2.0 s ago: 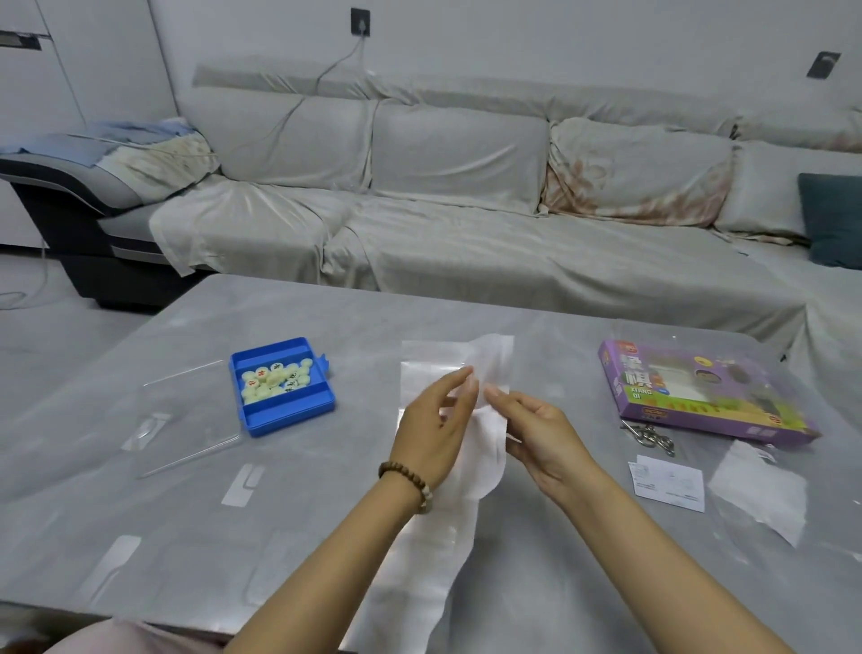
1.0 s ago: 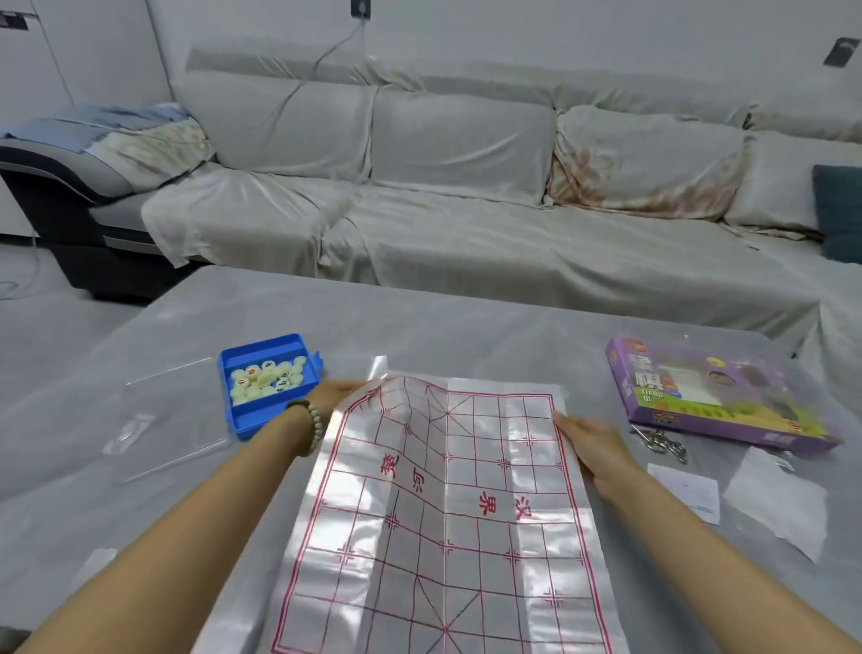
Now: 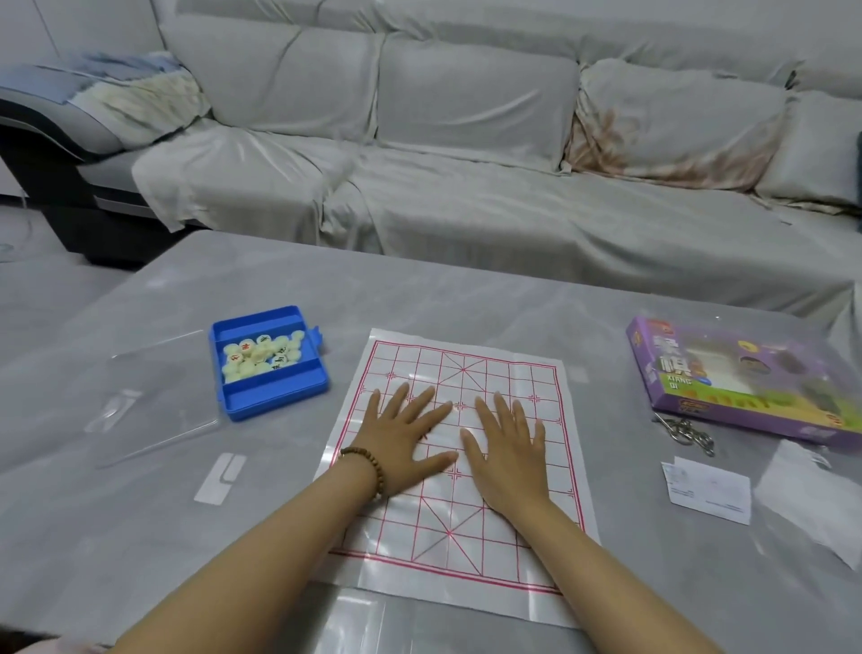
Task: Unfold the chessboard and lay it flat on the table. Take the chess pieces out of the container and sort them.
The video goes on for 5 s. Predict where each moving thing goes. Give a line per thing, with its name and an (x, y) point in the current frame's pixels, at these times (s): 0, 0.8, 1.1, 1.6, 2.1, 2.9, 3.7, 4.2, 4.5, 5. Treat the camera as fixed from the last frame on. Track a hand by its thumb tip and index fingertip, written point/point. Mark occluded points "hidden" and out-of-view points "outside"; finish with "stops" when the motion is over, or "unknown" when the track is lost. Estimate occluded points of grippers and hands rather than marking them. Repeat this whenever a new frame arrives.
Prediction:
white plastic chessboard sheet with red grid: (455, 452) (443, 422) stops
left hand: (457, 453)/(452, 399) (422, 446)/(411, 390) (375, 425)/(365, 367) (227, 386)/(208, 353) (165, 383)/(166, 355) (164, 380)/(167, 354) (124, 401)/(133, 382) (242, 434)/(250, 392) (224, 448)/(227, 402) (222, 431)/(231, 386)
right hand: (464, 428)/(480, 391) (433, 429)/(439, 384) (461, 423)/(472, 386) (255, 368)/(262, 332) (217, 341)/(258, 323) (223, 327)/(249, 343) (178, 433)/(203, 436) (269, 391)/(255, 388) (265, 409)/(256, 397) (277, 395)/(274, 364)

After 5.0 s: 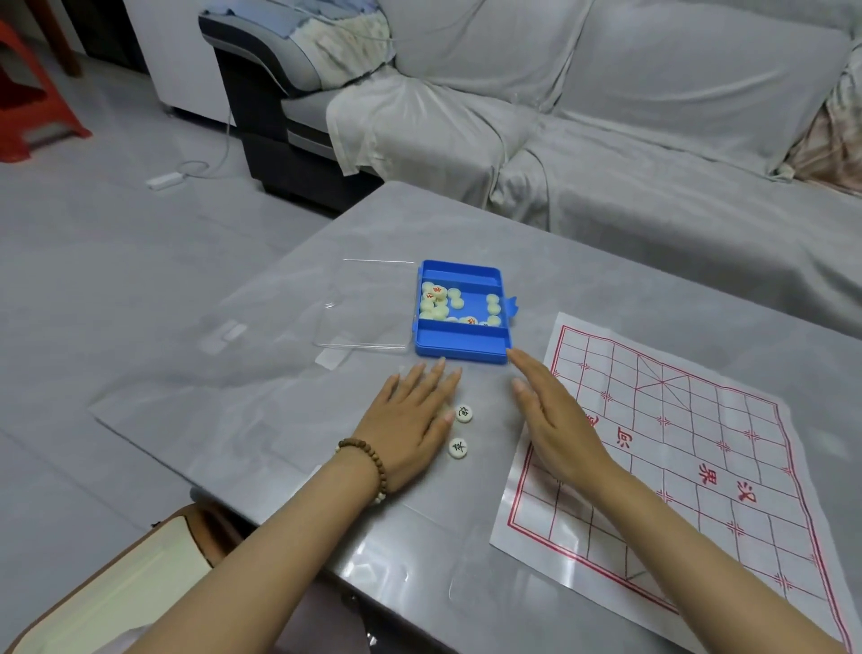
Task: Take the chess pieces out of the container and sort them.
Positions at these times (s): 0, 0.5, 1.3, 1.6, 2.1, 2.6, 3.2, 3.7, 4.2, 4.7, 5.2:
left hand: (454, 405)/(459, 358) (389, 345)/(377, 313) (396, 356)/(381, 314) (409, 360)/(382, 316) (404, 360)/(380, 321) (405, 362)/(383, 324) (403, 356)/(383, 321) (402, 360)/(384, 318) (415, 369)/(413, 325) (431, 343)/(422, 306) (414, 352)/(398, 313)
right hand: (512, 382)/(503, 346) (425, 288)/(447, 286) (447, 271)/(453, 299) (464, 290)/(478, 323) (469, 363)/(471, 370) (470, 415)/(472, 364) (453, 296)/(467, 286) (428, 299)/(448, 321) (442, 277)/(465, 307) (465, 349)/(482, 372) (467, 393)/(469, 346)

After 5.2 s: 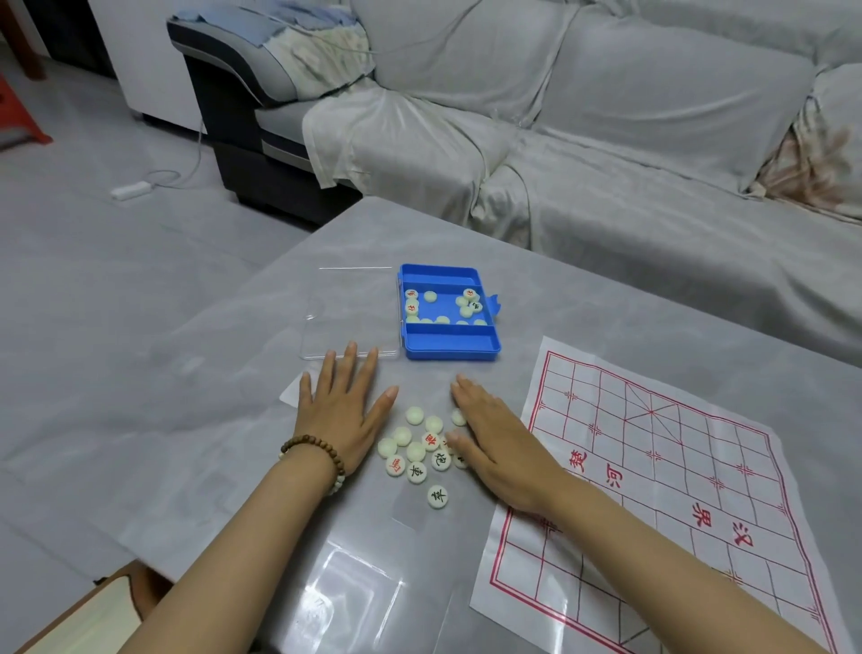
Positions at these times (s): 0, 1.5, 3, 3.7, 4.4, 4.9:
left hand: (389, 386)/(372, 343) (365, 384)/(345, 334) (376, 387)/(345, 341) (371, 384)/(345, 341) (362, 384)/(346, 335) (369, 382)/(349, 335)
right hand: (447, 433)/(450, 378) (404, 292)/(423, 321) (453, 398)/(454, 354) (419, 431)/(421, 382) (427, 307)/(461, 291) (405, 312)/(416, 301)

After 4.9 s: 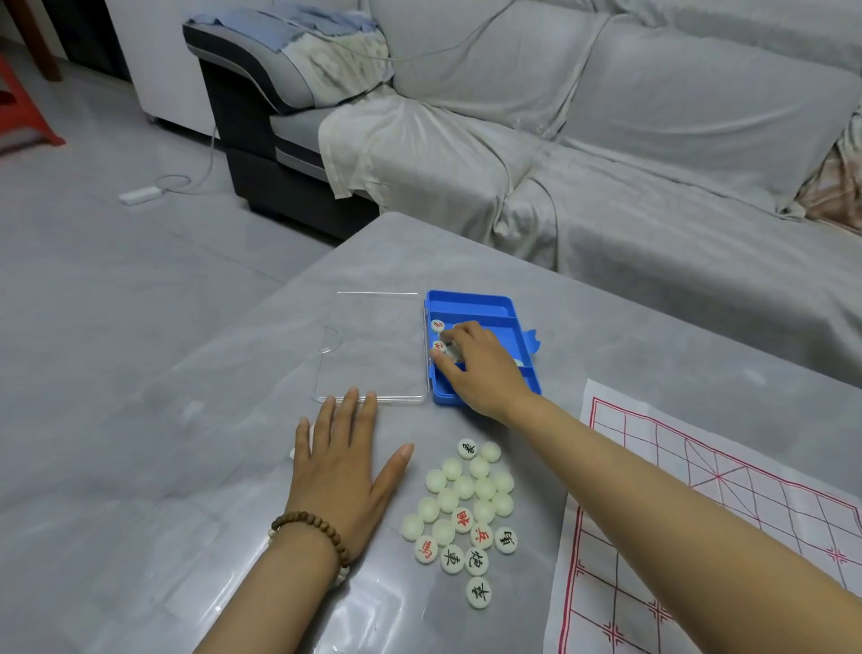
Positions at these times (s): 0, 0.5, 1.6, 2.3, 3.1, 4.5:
left hand: (402, 453)/(371, 380) (401, 453)/(371, 380) (397, 443)/(366, 379) (425, 496)/(426, 428) (494, 373)/(472, 363) (402, 388)/(392, 343)
right hand: (433, 349)/(444, 335) (440, 337)/(463, 361) (448, 324)/(477, 361) (485, 385)/(477, 370) (557, 401)/(548, 378) (503, 376)/(493, 348)

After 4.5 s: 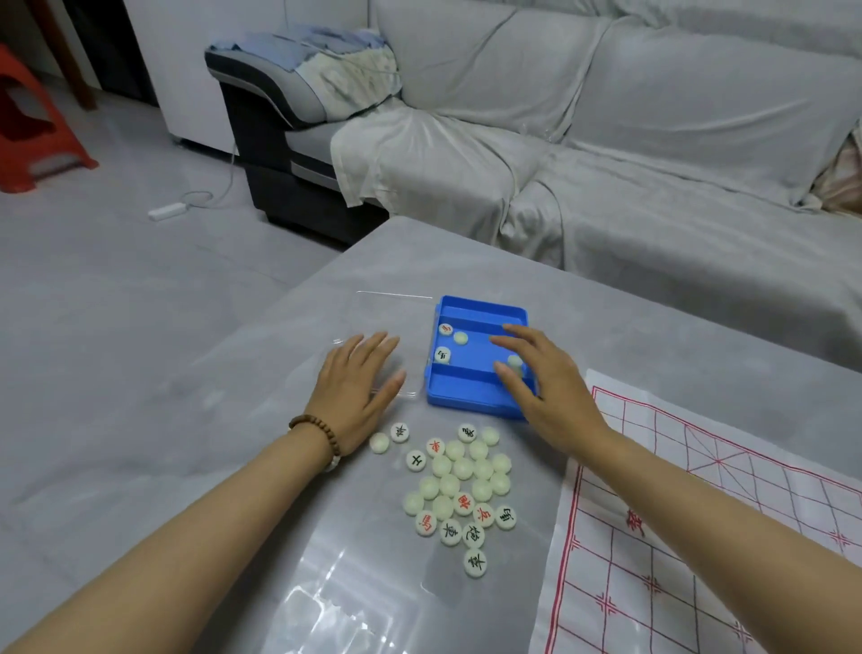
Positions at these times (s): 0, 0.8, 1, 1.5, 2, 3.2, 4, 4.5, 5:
round chess piece with red character: (446, 329) (446, 329) (446, 329) (446, 329) (446, 329) (446, 329) (459, 343) (467, 351) (470, 358)
pale round chess piece: hidden hidden hidden hidden hidden (516, 376) (496, 358) (497, 362) (489, 364)
left hand: (403, 374)/(395, 335) (396, 371)/(398, 337) (398, 371)/(399, 336) (396, 371)/(399, 338) (399, 372)/(400, 340) (460, 370)/(453, 361) (475, 347)/(476, 337) (467, 353)/(469, 334) (480, 356)/(477, 337)
right hand: (498, 363)/(490, 338) (468, 354)/(454, 339) (457, 351)/(451, 332) (455, 356)/(454, 346) (481, 349)/(477, 344) (504, 390)/(507, 385) (499, 349)/(486, 356) (490, 356)/(485, 345) (485, 363)/(486, 354)

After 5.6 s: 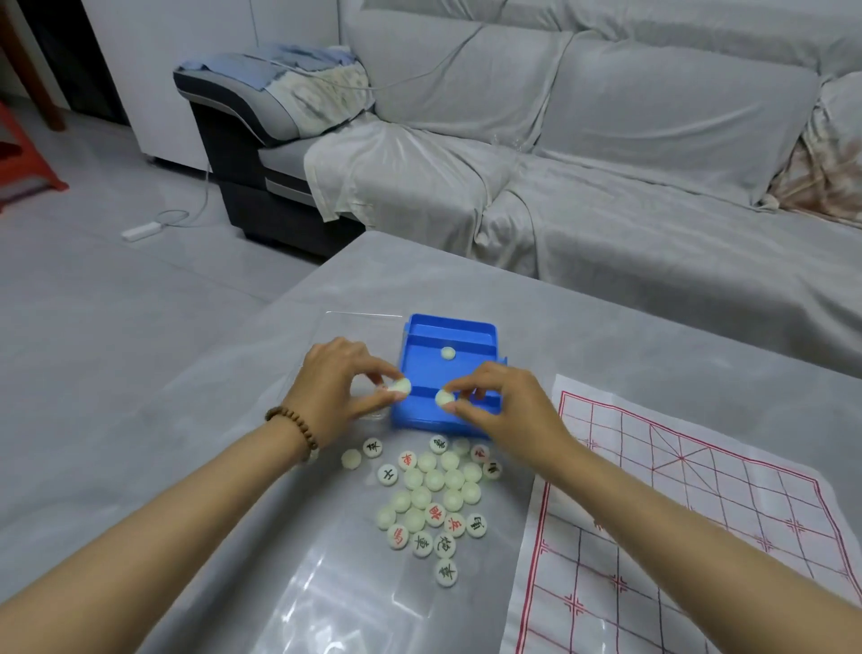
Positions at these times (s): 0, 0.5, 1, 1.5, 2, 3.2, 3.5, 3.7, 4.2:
blue plastic case with clear lid: (450, 373) (450, 373) (450, 373) (450, 373) (450, 373) (801, 416) outside outside outside
round chess piece with red character: (400, 387) (347, 440) (288, 500) (288, 500) (288, 500) (288, 500) hidden hidden hidden
pale round chess piece: (444, 398) (324, 495) (324, 495) (324, 495) (324, 495) (324, 495) hidden hidden hidden
pale round chess piece: (448, 353) (448, 353) (447, 354) (379, 410) (328, 543) (328, 543) hidden hidden hidden
left hand: (414, 396)/(405, 377) (332, 488)/(338, 455) (358, 376)/(333, 341) (330, 362)/(306, 336) (329, 395)/(285, 372) (721, 416)/(724, 371) outside outside outside
right hand: (443, 407)/(440, 392) (345, 494)/(347, 466) (443, 350)/(450, 349) (374, 411)/(383, 399) (432, 409)/(449, 374) (851, 436)/(816, 416) outside outside outside

